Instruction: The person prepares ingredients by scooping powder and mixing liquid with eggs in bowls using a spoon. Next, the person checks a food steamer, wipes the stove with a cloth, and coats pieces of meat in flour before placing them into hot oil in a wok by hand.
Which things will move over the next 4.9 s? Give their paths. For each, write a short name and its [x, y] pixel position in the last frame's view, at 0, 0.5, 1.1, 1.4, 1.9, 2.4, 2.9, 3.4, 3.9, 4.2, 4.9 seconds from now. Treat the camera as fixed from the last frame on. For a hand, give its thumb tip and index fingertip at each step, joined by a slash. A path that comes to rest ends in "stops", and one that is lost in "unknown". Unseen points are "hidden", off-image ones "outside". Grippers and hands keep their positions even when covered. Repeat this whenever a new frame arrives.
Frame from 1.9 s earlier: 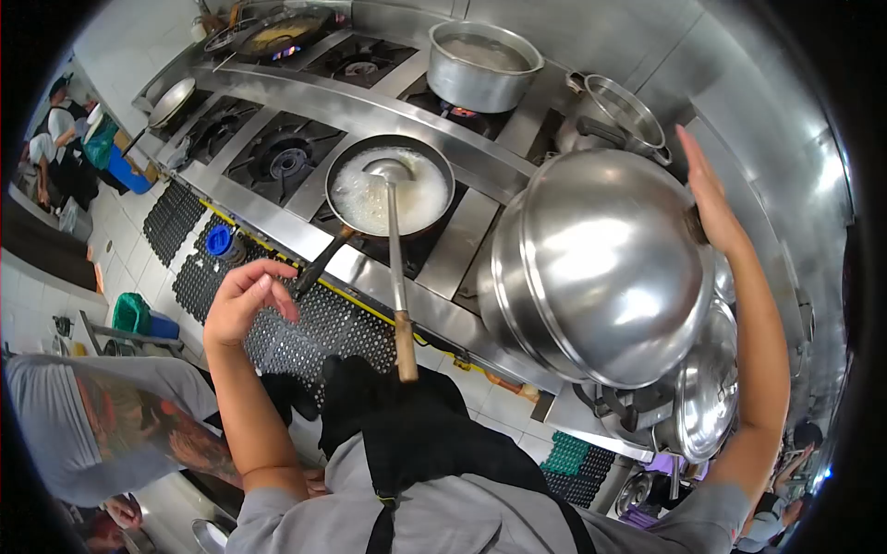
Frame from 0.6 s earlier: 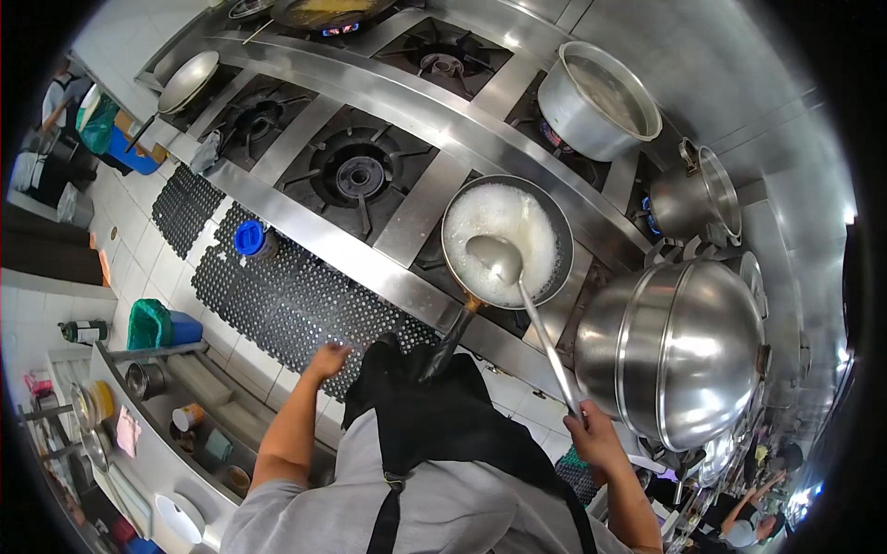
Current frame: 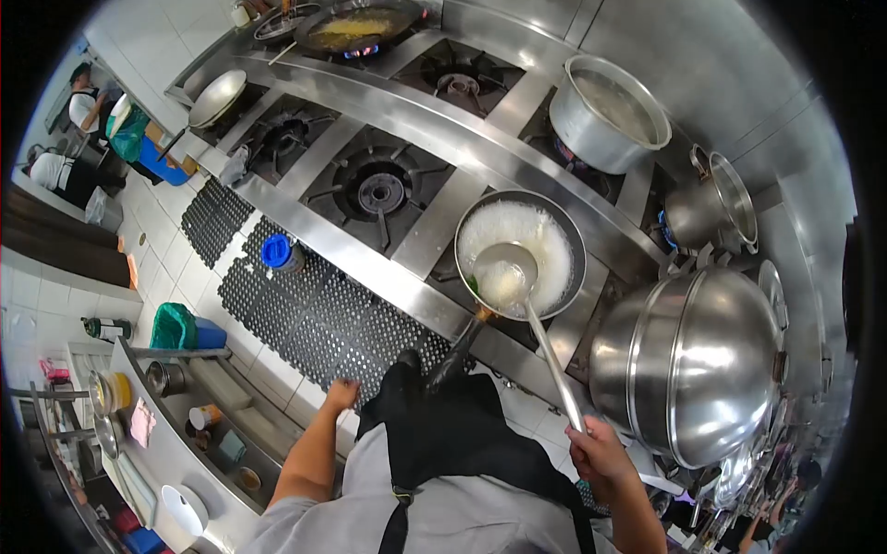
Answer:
long steel ladle with wooden handle: [541, 335] [556, 348] [548, 358] [541, 361] [545, 366] [547, 350] [487, 338] [178, 418] [168, 492] [169, 491] [149, 470]
green bok choy piece: [473, 284] [496, 291] [489, 294] [492, 300] [493, 299] [480, 272] [377, 261] [140, 432] [174, 517] [185, 517] [197, 508]
left hand: [358, 379]/[355, 386] [348, 382]/[345, 389] [346, 378]/[342, 387] [344, 376]/[339, 382] [347, 380]/[341, 389] [347, 406]/[340, 412] [299, 410]/[302, 414] [211, 473]/[208, 473] [217, 499]/[223, 503] [215, 499]/[222, 504] [205, 509]/[209, 511]
right hand: [571, 430]/[570, 434] [577, 435]/[587, 428] [572, 449]/[575, 446] [565, 457]/[574, 447] [567, 453]/[573, 445] [577, 434]/[569, 438] [536, 425]/[529, 427] [225, 447]/[233, 456] [174, 476]/[181, 478] [180, 471]/[179, 468] [155, 438]/[162, 444]

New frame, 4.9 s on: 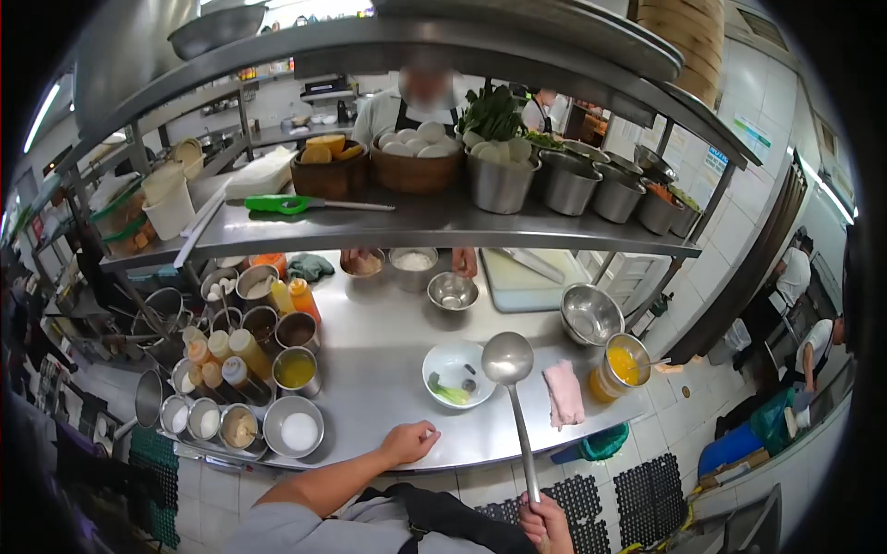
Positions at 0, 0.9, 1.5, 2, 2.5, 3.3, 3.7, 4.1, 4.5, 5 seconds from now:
long steel ladle with wooden handle: [523, 434] [544, 473] hidden hidden hidden hidden hidden hidden hidden hidden
left hand: [437, 431]/[432, 427] [402, 171]/[394, 182] [387, 185]/[397, 171] [458, 317]/[468, 311] [452, 337]/[461, 330] [453, 335]/[457, 327] [456, 334]/[459, 326] stops
right hand: [536, 498]/[524, 498] [540, 550]/outside unknown

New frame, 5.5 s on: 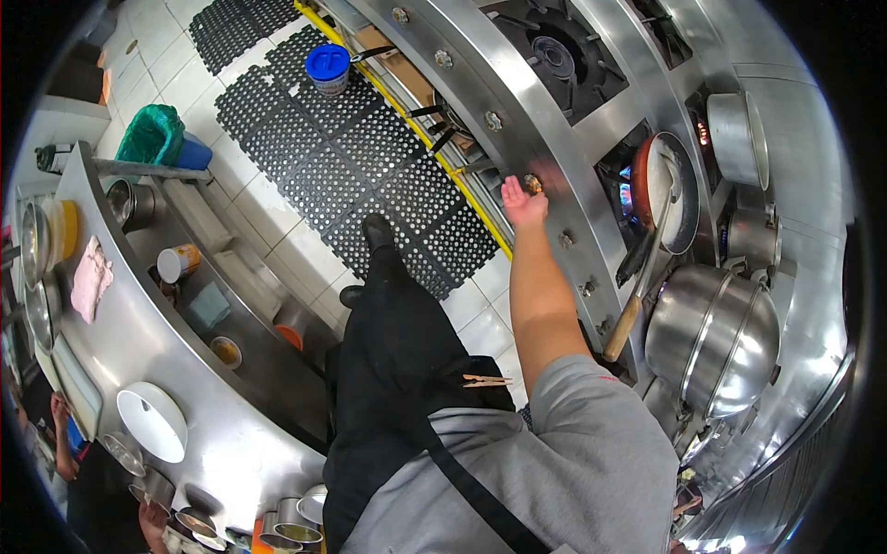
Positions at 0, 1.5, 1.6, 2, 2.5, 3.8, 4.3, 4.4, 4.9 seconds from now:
grey wiping cloth: outside outside outside outside outside [583, 144] [643, 105] [638, 110] [514, 51]
right hand: [540, 184]/[524, 174] [543, 180]/[526, 175] [544, 180]/[526, 175] [428, 216]/[436, 210] unknown

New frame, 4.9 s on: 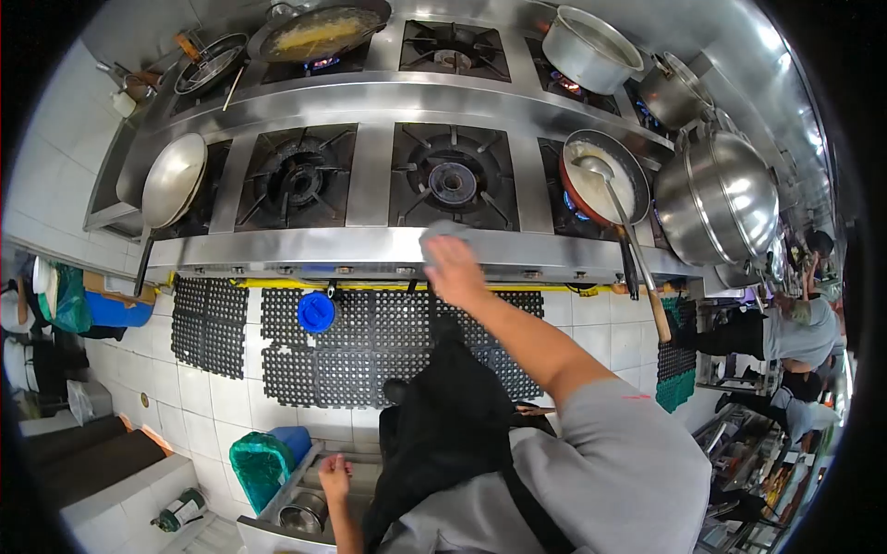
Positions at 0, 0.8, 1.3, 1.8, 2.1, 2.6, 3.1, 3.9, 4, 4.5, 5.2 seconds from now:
grey wiping cloth: [443, 240] [630, 262] [543, 264] [381, 227] [361, 228] [233, 321] hidden hidden hidden hidden hidden
left hand: [338, 451]/[341, 456] [431, 457]/[430, 461] [438, 468]/[438, 471] [411, 474]/[411, 470] [400, 474]/[404, 469] [375, 454]/[387, 452] [435, 461]/[440, 443] outside outside outside outside
right hand: [433, 265]/[435, 236] [619, 271]/[633, 251] [544, 274]/[543, 248] [372, 255]/[358, 220] [354, 268]/[341, 219] [242, 348]/[230, 328] [348, 525]/[340, 532] outside outside stops

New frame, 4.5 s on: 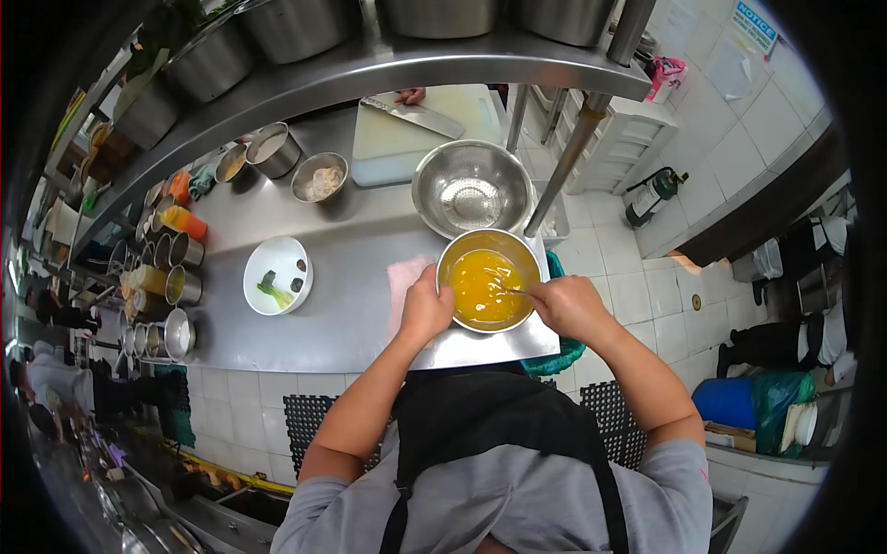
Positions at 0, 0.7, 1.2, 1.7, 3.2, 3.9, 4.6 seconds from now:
metal spoon: [510, 289] [510, 288] [517, 283] [526, 261] [502, 280] [516, 292] [495, 300]
right hand: [535, 295]/[540, 292] [535, 294]/[534, 291] [553, 296]/[548, 291] [557, 287]/[555, 282] [538, 296]/[533, 289] [558, 310]/[549, 302] [541, 313]/[529, 305]

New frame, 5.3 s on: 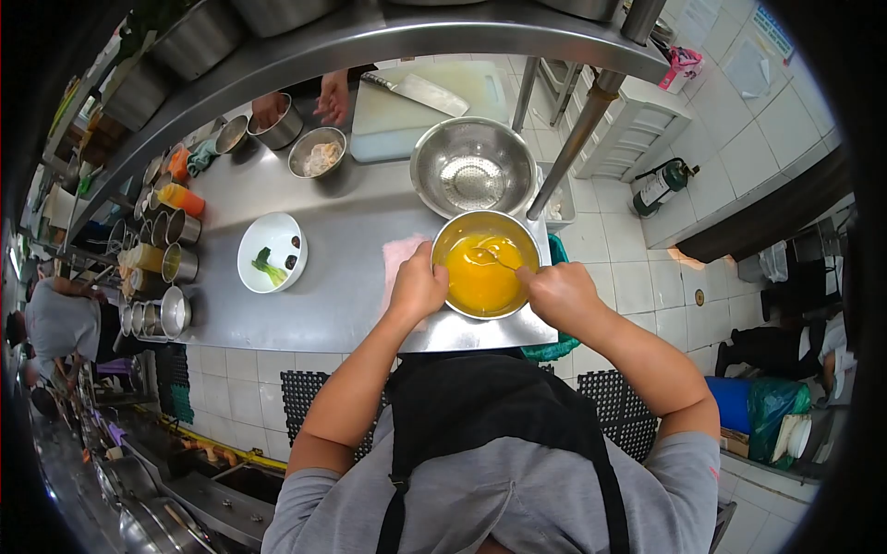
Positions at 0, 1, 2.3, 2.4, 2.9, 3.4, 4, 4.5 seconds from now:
metal spoon: [500, 262] [500, 287] [494, 272] [499, 283] [495, 269] [518, 285] [519, 269] [518, 266]
right hand: [537, 284]/[534, 279] [542, 302]/[530, 292] [533, 285]/[527, 280] [539, 290]/[533, 284] [534, 281]/[529, 276] [539, 283]/[545, 284] [534, 276]/[543, 278] [538, 273]/[546, 274]

